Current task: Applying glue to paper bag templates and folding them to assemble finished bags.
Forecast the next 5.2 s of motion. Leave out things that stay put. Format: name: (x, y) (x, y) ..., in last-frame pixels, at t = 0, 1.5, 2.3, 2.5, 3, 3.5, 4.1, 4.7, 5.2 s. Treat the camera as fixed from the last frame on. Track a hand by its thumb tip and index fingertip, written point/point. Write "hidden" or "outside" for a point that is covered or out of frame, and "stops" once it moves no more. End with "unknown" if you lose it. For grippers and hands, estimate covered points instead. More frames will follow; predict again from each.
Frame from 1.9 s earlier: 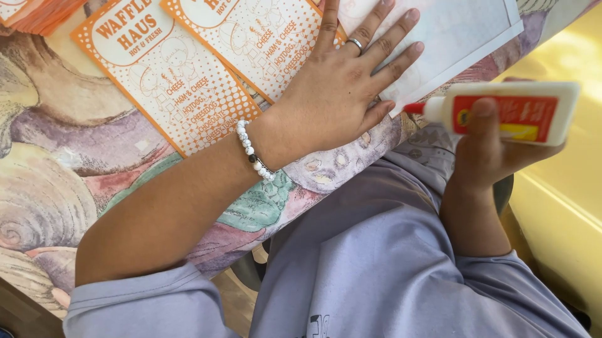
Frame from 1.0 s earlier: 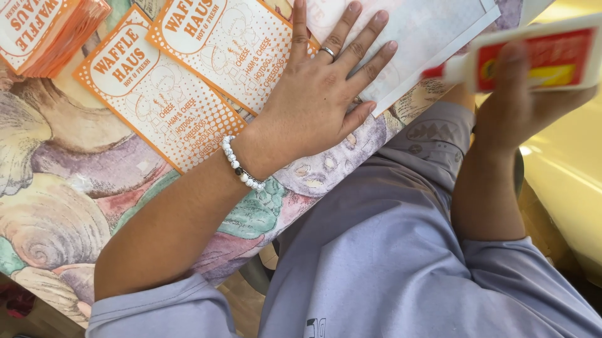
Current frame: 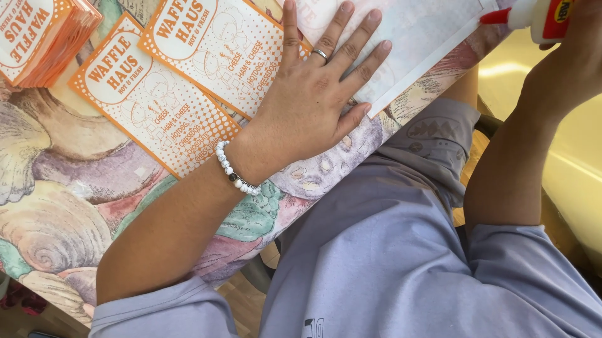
orange and white Waffle Haus paper bag template: (395, 38) (395, 38) (395, 38) (397, 37) (402, 34) (422, 60) (430, 73) (458, 68) (447, 124)
left hand: (374, 108)/(391, 44) (370, 108)/(390, 45) (386, 126)/(396, 95) (386, 132)/(393, 103) (382, 133)/(389, 109) (385, 154)/(388, 125) (400, 130)/(409, 69) (407, 121)/(414, 61) (410, 134)/(405, 103)
right hand: outside/(572, 23) (567, 11)/(570, 17) unknown

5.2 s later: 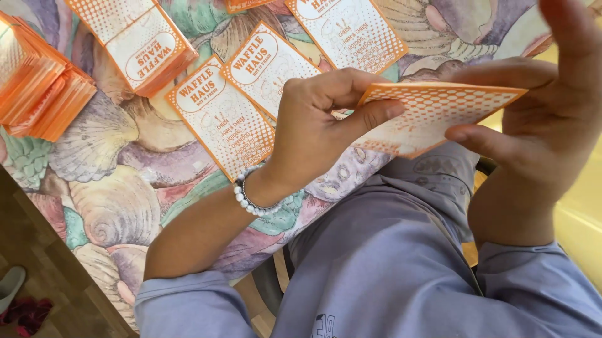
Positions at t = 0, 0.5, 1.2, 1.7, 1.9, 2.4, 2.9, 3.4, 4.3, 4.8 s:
orange and white Waffle Haus paper bag template: (428, 115) (426, 112) (417, 128) (383, 128) (404, 103) (407, 131) (427, 98) (432, 102) (415, 102) (420, 96)
left hand: (401, 111)/(397, 93) (392, 103)/(392, 88) (388, 100)/(391, 93) (384, 91)/(383, 84) (371, 75)/(368, 74) (394, 94)/(390, 82) (370, 74)/(369, 73) (370, 74)/(369, 75) (400, 160)/(400, 111) (391, 146)/(385, 102)
right hand: (440, 129)/(542, 11) (457, 95)/(580, 14) (461, 92)/(593, 14) (390, 93)/(403, 81) (441, 93)/(455, 64) (437, 138)/(465, 42) (497, 82)/(582, 18) (512, 72)/(539, 45) (430, 77)/(402, 76) (455, 52)/(432, 51)

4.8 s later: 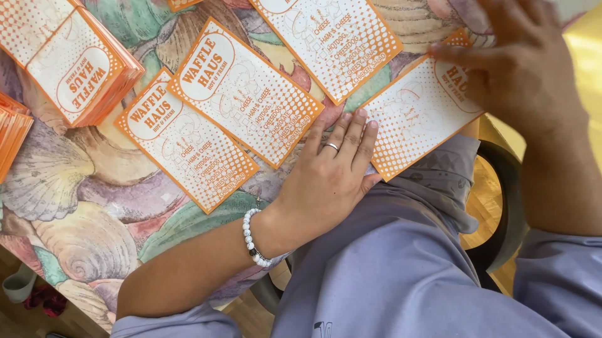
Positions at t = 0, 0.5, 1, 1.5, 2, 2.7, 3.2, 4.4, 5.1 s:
white glue bottle with red label and nozzle: hidden hidden hidden hidden outside outside hidden hidden (564, 18)
orange and white Waffle Haus paper bag template: (416, 111) (410, 117) (423, 99) outside hidden hidden hidden hidden hidden
orange and white Waffle Haus paper bag template: (329, 33) (329, 33) (329, 33) (329, 33) (329, 33) (338, 43) (474, 10) (392, 110) (392, 110)
left hand: (381, 175)/(374, 124) (379, 175)/(376, 121) (404, 173)/(387, 111) (400, 157)/(389, 102) (347, 117)/(343, 79) (339, 101)/(313, 56) (324, 90)/(320, 50) (355, 133)/(368, 104) (354, 139)/(373, 112)
right hand: (461, 50)/(433, 50) (449, 91)/(401, 79) (497, 110)/(507, 41) outside outside (360, 27)/(385, 24) outside unknown

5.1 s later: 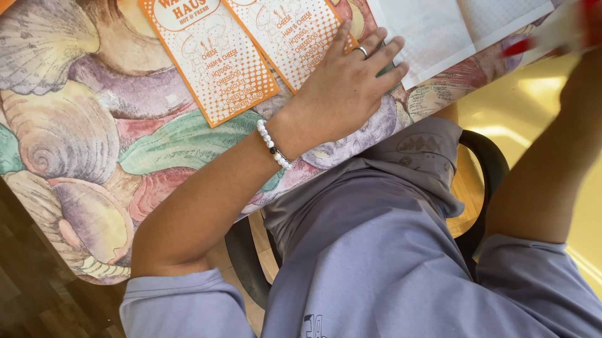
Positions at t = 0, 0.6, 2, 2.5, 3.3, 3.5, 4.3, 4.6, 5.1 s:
white glue bottle with red label and nozzle: (578, 23) (494, 59) (494, 66) (513, 60) (545, 48) (568, 39) outside (597, 69) (601, 73)
orange and white Waffle Haus paper bag template: (451, 19) (451, 19) (451, 19) (451, 19) (451, 19) (451, 19) (452, 42) (453, 47) (461, 32)
left hand: (379, 91)/(404, 66) (381, 98)/(393, 84) (383, 106)/(402, 81) (383, 104)/(406, 79) (385, 99)/(413, 62) (386, 97)/(413, 62) unknown
right hand: (594, 21)/(571, 27) (458, 63)/(506, 66) (458, 55)/(482, 68) (488, 49)/(517, 70) (526, 32)/(535, 64) (546, 21)/(548, 48) outside/(586, 65) outside/(590, 58) outside/(591, 48)

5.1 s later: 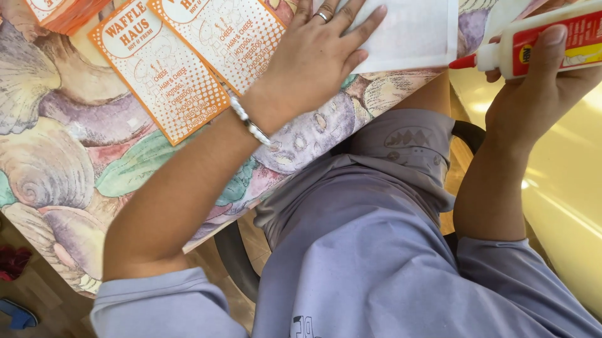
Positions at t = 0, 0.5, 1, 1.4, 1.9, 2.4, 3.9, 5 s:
white glue bottle with red label and nozzle: (550, 45) (500, 61) (438, 72) (433, 72) (454, 61) (479, 44) (522, 26) (526, 30)
orange and white Waffle Haus paper bag template: (400, 19) (380, 28) (377, 29) (377, 35) stops
left hand: (371, 56)/(388, 13) (345, 74)/(364, 38) (337, 88)/(357, 51) stops
right hand: (553, 27)/(547, 16) (465, 53)/(482, 45) (404, 64)/(429, 60) (399, 61)/(423, 52) (427, 49)/(453, 47) (468, 31)/(467, 55) (526, 11)/(510, 33) (531, 10)/(519, 28)

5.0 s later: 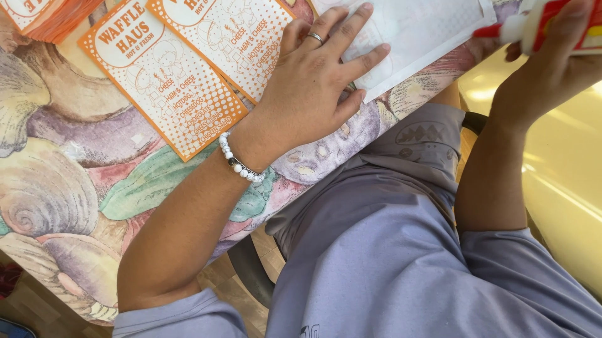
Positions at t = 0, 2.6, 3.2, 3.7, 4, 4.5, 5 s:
white glue bottle with red label and nozzle: (569, 24) hidden hidden hidden hidden outside outside
orange and white Waffle Haus paper bag template: (404, 28) (431, 64) (428, 53) (429, 58) (434, 63) (447, 126) (449, 113)
left hand: (361, 90)/(384, 50) (397, 121)/(384, 122) (385, 86)/(404, 55) (382, 98)/(405, 63) (401, 105)/(405, 75) (442, 118)/(435, 94) (431, 111)/(428, 94)

